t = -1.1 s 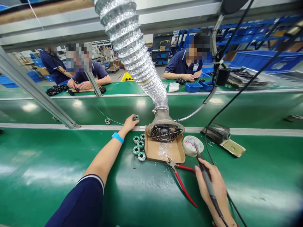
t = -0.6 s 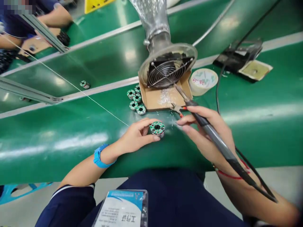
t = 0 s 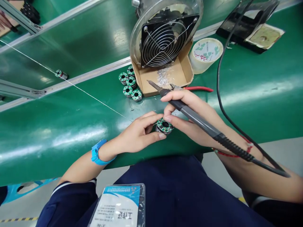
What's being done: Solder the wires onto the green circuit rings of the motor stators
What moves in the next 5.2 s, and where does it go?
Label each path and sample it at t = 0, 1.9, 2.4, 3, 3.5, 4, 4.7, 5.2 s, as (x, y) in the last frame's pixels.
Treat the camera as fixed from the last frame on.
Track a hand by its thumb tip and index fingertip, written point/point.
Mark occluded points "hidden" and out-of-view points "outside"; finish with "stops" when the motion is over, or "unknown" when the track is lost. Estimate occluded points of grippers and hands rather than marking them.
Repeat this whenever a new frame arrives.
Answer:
soldering iron: (196, 118) (199, 123) (196, 117) (209, 84) (200, 100) (210, 85) (214, 94) (216, 100)
red-handled wire cutters: (185, 89) (185, 89) (185, 89) (182, 94) (179, 115) (185, 95) (184, 92) (184, 92)
motor stator with green circuit ring: (164, 127) (151, 116) (150, 116) (155, 116) (152, 117) (143, 103) (94, 60) (67, 86)
motor stator with green circuit ring: (124, 78) (124, 78) (124, 78) (124, 78) (124, 78) (124, 78) (124, 78) (117, 78)
thin solder wire: (78, 88) (105, 94) (105, 95) (103, 93) (104, 95) (87, 83) (47, 67) (58, 72)
left hand: (168, 137)/(172, 123) (152, 117)/(158, 109) (159, 118)/(162, 108) (160, 121)/(165, 109) (165, 121)/(160, 112) (154, 106)/(144, 94) (103, 69)/(94, 55) (122, 84)/(120, 74)
right hand: (165, 117)/(161, 101) (190, 121)/(187, 115) (196, 116)/(191, 111) (184, 114)/(195, 85) (189, 121)/(186, 107) (186, 106)/(195, 91) unknown

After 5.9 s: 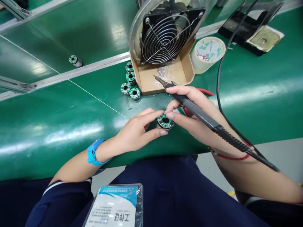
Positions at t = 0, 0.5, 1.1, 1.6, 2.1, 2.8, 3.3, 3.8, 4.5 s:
soldering iron: (196, 111) (193, 109) (180, 119) (196, 122) (207, 126) (201, 120) hidden hidden (201, 103)
red-handled wire cutters: (196, 95) (196, 95) (196, 95) (196, 95) (196, 95) (196, 95) (196, 95) (196, 95) (176, 118)
motor stator with green circuit ring: (165, 122) (163, 119) (159, 115) (159, 113) (159, 113) (160, 112) (161, 112) (162, 112) (159, 115)
thin solder wire: (80, 87) (82, 86) (74, 78) (90, 73) (106, 80) (107, 86) (107, 88) (101, 84) (103, 87)
left hand: (168, 132)/(169, 116) (167, 128)/(166, 114) (156, 116)/(158, 110) (144, 114)/(153, 107) (144, 113)/(155, 106) (155, 118)/(162, 106) (158, 118)/(164, 108) (159, 119)/(165, 107) (166, 122)/(161, 111)
right hand: (167, 113)/(165, 92) (169, 112)/(173, 92) (160, 118)/(163, 102) (174, 115)/(171, 102) (196, 124)/(189, 117) (193, 118)/(190, 111) unknown

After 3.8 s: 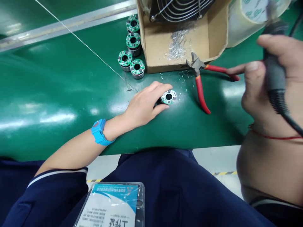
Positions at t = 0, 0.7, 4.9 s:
red-handled wire cutters: (204, 72) (194, 104) hidden
left hand: (164, 106)/(173, 91) (173, 110)/(169, 95) unknown

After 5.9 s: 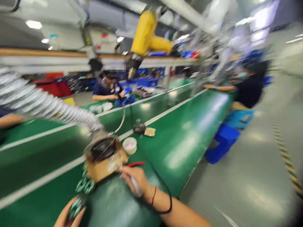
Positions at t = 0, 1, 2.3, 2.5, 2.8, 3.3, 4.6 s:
soldering iron: (134, 184) (134, 202) (120, 213) (128, 209) (145, 193) (148, 201) (148, 169)
motor stator with green circuit ring: (76, 208) outside (110, 213) (113, 209) (119, 203) (119, 203) (114, 207)
thin solder wire: hidden (24, 217) (31, 196) (38, 196) (40, 192) (44, 193) (52, 196)
left hand: (100, 179)/(97, 172) outside/(128, 224) (95, 194)/(104, 187) (111, 200)/(115, 194) (111, 209)/(114, 202) (106, 210)/(108, 213) (118, 212)/(117, 192)
right hand: (123, 178)/(119, 171) (115, 223)/(109, 199) (110, 226)/(107, 209) (116, 209)/(115, 196) (135, 196)/(132, 184) (136, 204)/(136, 198) (140, 170)/(139, 158)

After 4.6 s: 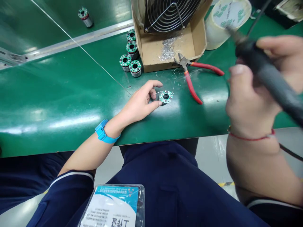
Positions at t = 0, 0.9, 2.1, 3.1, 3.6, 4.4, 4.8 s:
soldering iron: (267, 73) (217, 90) (219, 74) (217, 72) (214, 69) (205, 104) (212, 110)
red-handled wire cutters: (191, 70) (186, 100) (186, 68) stops
motor stator with green circuit ring: (165, 98) (162, 96) (30, 19) stops
motor stator with green circuit ring: hidden hidden hidden (86, 45) (103, 47) stops
motor stator with green circuit ring: hidden hidden (112, 18) (112, 18) (84, 23) (139, 104) (163, 114)
thin solder wire: (85, 50) (81, 50) (18, 18) (26, 32) (30, 14) (22, 18) (43, 26)
left hand: (157, 104)/(162, 87) (166, 105)/(163, 92) (64, 13)/(52, 9) (98, 55)/(97, 56) (91, 20)/(85, 15) (145, 109)/(144, 97) (186, 136)/(167, 113)
right hand: (237, 69)/(254, 40) (200, 110)/(198, 91) (207, 63)/(210, 49) (206, 62)/(208, 50) (202, 64)/(211, 44) (180, 95)/(177, 77) (169, 107)/(172, 79)

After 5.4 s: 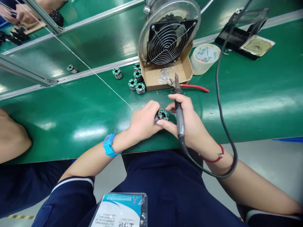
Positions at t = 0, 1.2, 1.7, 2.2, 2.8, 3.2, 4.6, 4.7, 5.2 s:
soldering iron: (179, 113) (199, 119) (193, 112) (223, 84) (206, 96) (206, 99) (206, 88) stops
red-handled wire cutters: (184, 86) (184, 86) (184, 86) (184, 86) (183, 106) (181, 111) (179, 90) stops
motor stator with green circuit ring: (162, 116) (162, 111) (162, 110) (162, 110) (160, 110) (159, 110) hidden hidden (91, 58)
motor stator with green circuit ring: hidden hidden hidden hidden hidden hidden (114, 55) (112, 55) (106, 93)
thin solder wire: (90, 69) (116, 84) (116, 90) (114, 86) (112, 85) (112, 86) (69, 62) (75, 55) (73, 85)
left hand: (164, 119)/(159, 116) (150, 113)/(156, 113) (161, 113)/(163, 107) (159, 116)/(164, 102) (162, 116)/(161, 107) (162, 115)/(162, 107) (106, 54)/(100, 48) (113, 51)/(108, 46) (107, 95)/(106, 89)
right hand: (159, 120)/(166, 97) (191, 115)/(188, 111) (189, 108)/(187, 107) (210, 85)/(212, 66) (194, 117)/(190, 101) (195, 119)/(190, 104) (195, 78)/(198, 67) (194, 79)/(196, 68) (193, 82)/(196, 71)

